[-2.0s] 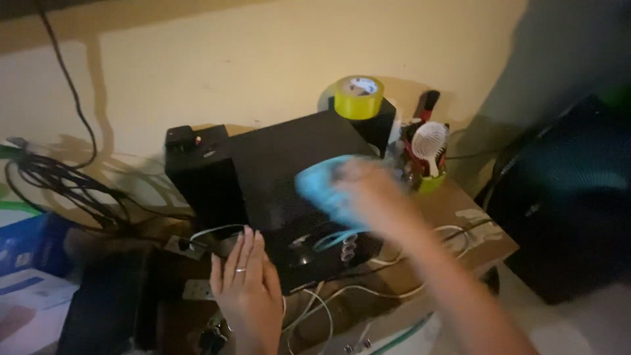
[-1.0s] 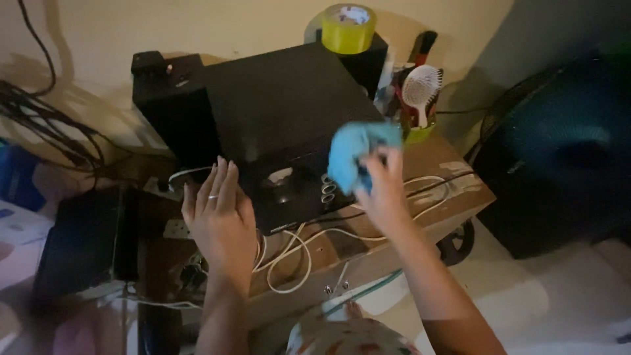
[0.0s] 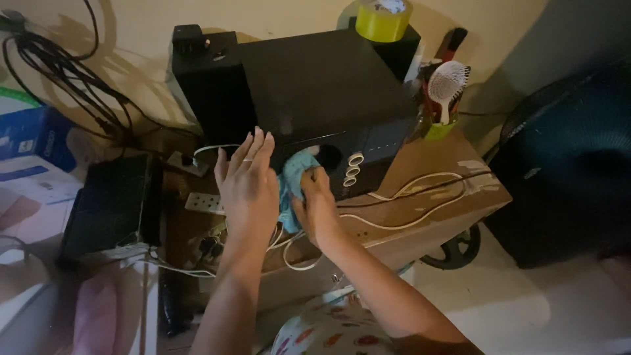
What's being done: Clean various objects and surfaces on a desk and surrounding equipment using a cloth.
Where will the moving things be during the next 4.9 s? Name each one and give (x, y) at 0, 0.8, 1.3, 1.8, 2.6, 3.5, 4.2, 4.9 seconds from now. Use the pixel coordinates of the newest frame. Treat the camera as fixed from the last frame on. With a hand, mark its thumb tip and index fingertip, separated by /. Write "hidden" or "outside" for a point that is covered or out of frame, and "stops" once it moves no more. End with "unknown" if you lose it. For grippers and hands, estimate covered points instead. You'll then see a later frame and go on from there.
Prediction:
blue cleaning cloth: (296, 179) (284, 186) (243, 215) (270, 165) (263, 182) (224, 277) (187, 267) (199, 259)
thick black book: (116, 207) (116, 207) (116, 207) (116, 207) (116, 207) (116, 207) (103, 228) (107, 225)
left hand: (266, 166)/(266, 136) (257, 165)/(263, 134) (235, 212)/(222, 198) (268, 150)/(262, 141) (257, 178)/(250, 164) (110, 288)/(92, 288) (131, 259)/(121, 250) (77, 281)/(89, 267)
right hand: (298, 200)/(298, 177) (297, 198)/(289, 182) (283, 185)/(285, 167) (272, 128)/(283, 99) (268, 150)/(268, 113) (189, 258)/(189, 254) (146, 236)/(166, 233) (171, 227)/(173, 237)

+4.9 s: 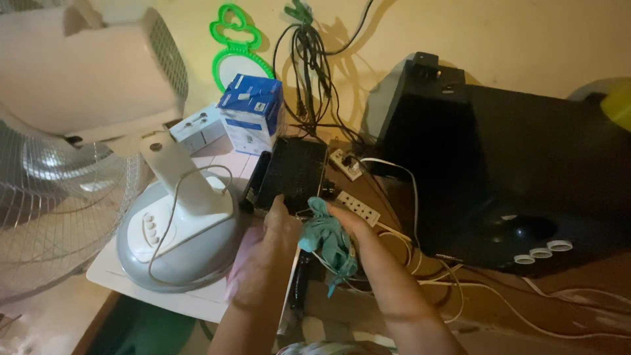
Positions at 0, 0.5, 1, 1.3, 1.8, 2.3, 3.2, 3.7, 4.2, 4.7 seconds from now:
blue cleaning cloth: (327, 239) (332, 243) (337, 235) (362, 235) (314, 214) (439, 202) outside outside outside outside
thick black book: (293, 176) (297, 176) (299, 169) (297, 166) (347, 168) (368, 218) outside outside outside outside
left hand: (258, 208)/(267, 201) (283, 233)/(279, 227) (282, 177)/(277, 194) (279, 170)/(284, 182) (289, 209)/(275, 197) (362, 239)/(333, 209) outside/(627, 313) outside outside/(608, 281) outside
right hand: (322, 200)/(314, 208) (329, 199)/(322, 210) (341, 196)/(329, 203) (373, 201)/(355, 203) (322, 227)/(329, 187) (455, 223)/(467, 211) outside outside outside outside

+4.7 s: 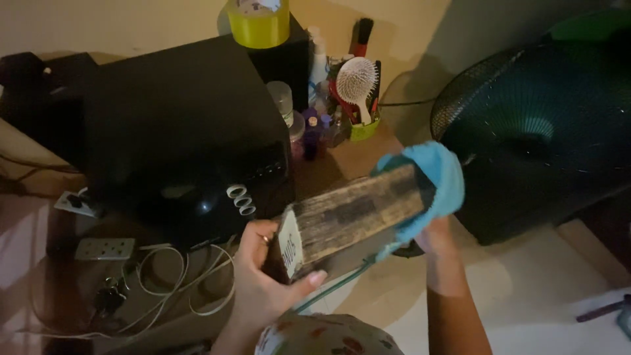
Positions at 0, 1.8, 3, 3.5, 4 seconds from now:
blue cleaning cloth: (437, 184) (532, 225) (263, 173) (299, 192) (336, 188)
thick black book: (350, 222) (399, 149) (181, 78) (192, 87) (205, 87)
left hand: (319, 266)/(283, 226) (327, 140)/(375, 145) (129, 52)/(160, 67) (139, 56)/(167, 73) (145, 67)/(159, 81)
right hand: (423, 214)/(417, 170) outside/(520, 287) (256, 91)/(238, 104) (302, 138)/(288, 147) (368, 150)/(344, 146)

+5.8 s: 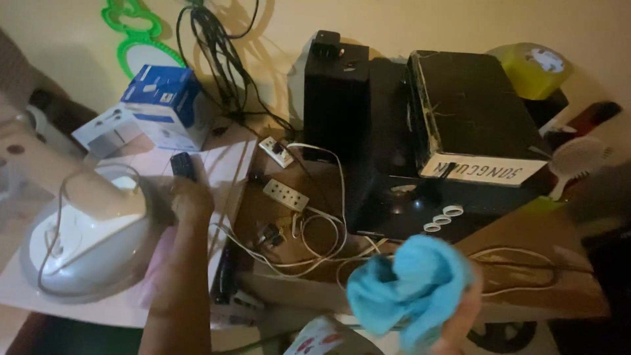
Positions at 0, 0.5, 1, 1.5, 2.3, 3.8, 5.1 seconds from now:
blue cleaning cloth: hidden (386, 293) (395, 297) (417, 302) (396, 319) (501, 330) (535, 318)
black remote control: (183, 173) (197, 167) (381, 95) (393, 93) (400, 110) stops
bunch of keys: (273, 234) (273, 234) (273, 234) (273, 234) (273, 234) (553, 262) (539, 232)
left hand: (202, 181)/(179, 183) (214, 184)/(202, 185) (382, 147)/(355, 110) (402, 128)/(375, 123) (270, 197)/(254, 192) (552, 246)/(538, 239) (522, 254)/(527, 248)

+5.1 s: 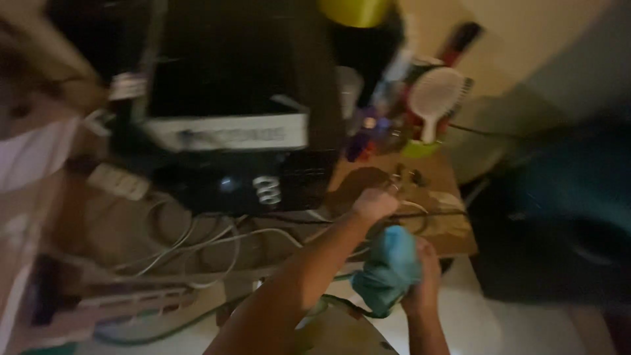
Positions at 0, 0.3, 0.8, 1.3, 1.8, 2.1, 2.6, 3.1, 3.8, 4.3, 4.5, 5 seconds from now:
blue cleaning cloth: (387, 268) (367, 268) (267, 286) (198, 308) (148, 347) (183, 337) (360, 311) (380, 222) (268, 292) (139, 140) (183, 195) (77, 204)
pink pouch: outside outside outside outside outside (167, 277) (358, 248) (369, 181) (330, 196) hidden hidden hidden
left hand: (390, 205)/(395, 197) (330, 239)/(340, 217) (57, 289)/(12, 292) outside outside (137, 322)/(133, 286) (227, 305)/(230, 275) (281, 288)/(281, 273) (271, 325)/(273, 286) (136, 163)/(147, 153) (183, 187)/(191, 186) (66, 211)/(72, 186)
right hand: (402, 252)/(397, 243) (371, 237)/(361, 229) (285, 247)/(275, 244) (219, 264)/(205, 267) (141, 294)/(150, 267) (188, 283)/(191, 268) (372, 266)/(360, 245) (388, 185)/(377, 186) (312, 282)/(310, 265) (136, 140)/(161, 99) (148, 139)/(180, 99) (95, 267)/(96, 220)

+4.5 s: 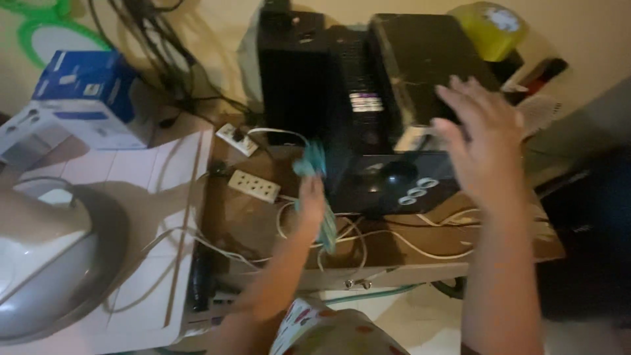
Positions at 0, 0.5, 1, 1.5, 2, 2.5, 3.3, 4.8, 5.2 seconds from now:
blue cleaning cloth: (314, 182) (294, 178) (358, 229) (237, 189) (254, 191) (279, 185) (284, 148) (269, 154) (262, 154)
long white power strip: (254, 185) (254, 185) (254, 185) (266, 228) (266, 238) stops
left hand: (317, 175)/(318, 175) (291, 182)/(283, 164) (264, 212)/(260, 173) (253, 244)/(245, 231) (227, 216)/(217, 209) (248, 156)/(235, 141) (247, 143)/(248, 135) (235, 138)/(233, 138) (235, 144)/(236, 139)
right hand: (433, 117)/(446, 87) (353, 223)/(367, 182) (376, 250)/(371, 221) (261, 201)/(251, 171) (277, 198)/(261, 179) (279, 215)/(271, 197) (303, 172)/(295, 144) (269, 142)/(268, 139) (272, 151)/(271, 147)

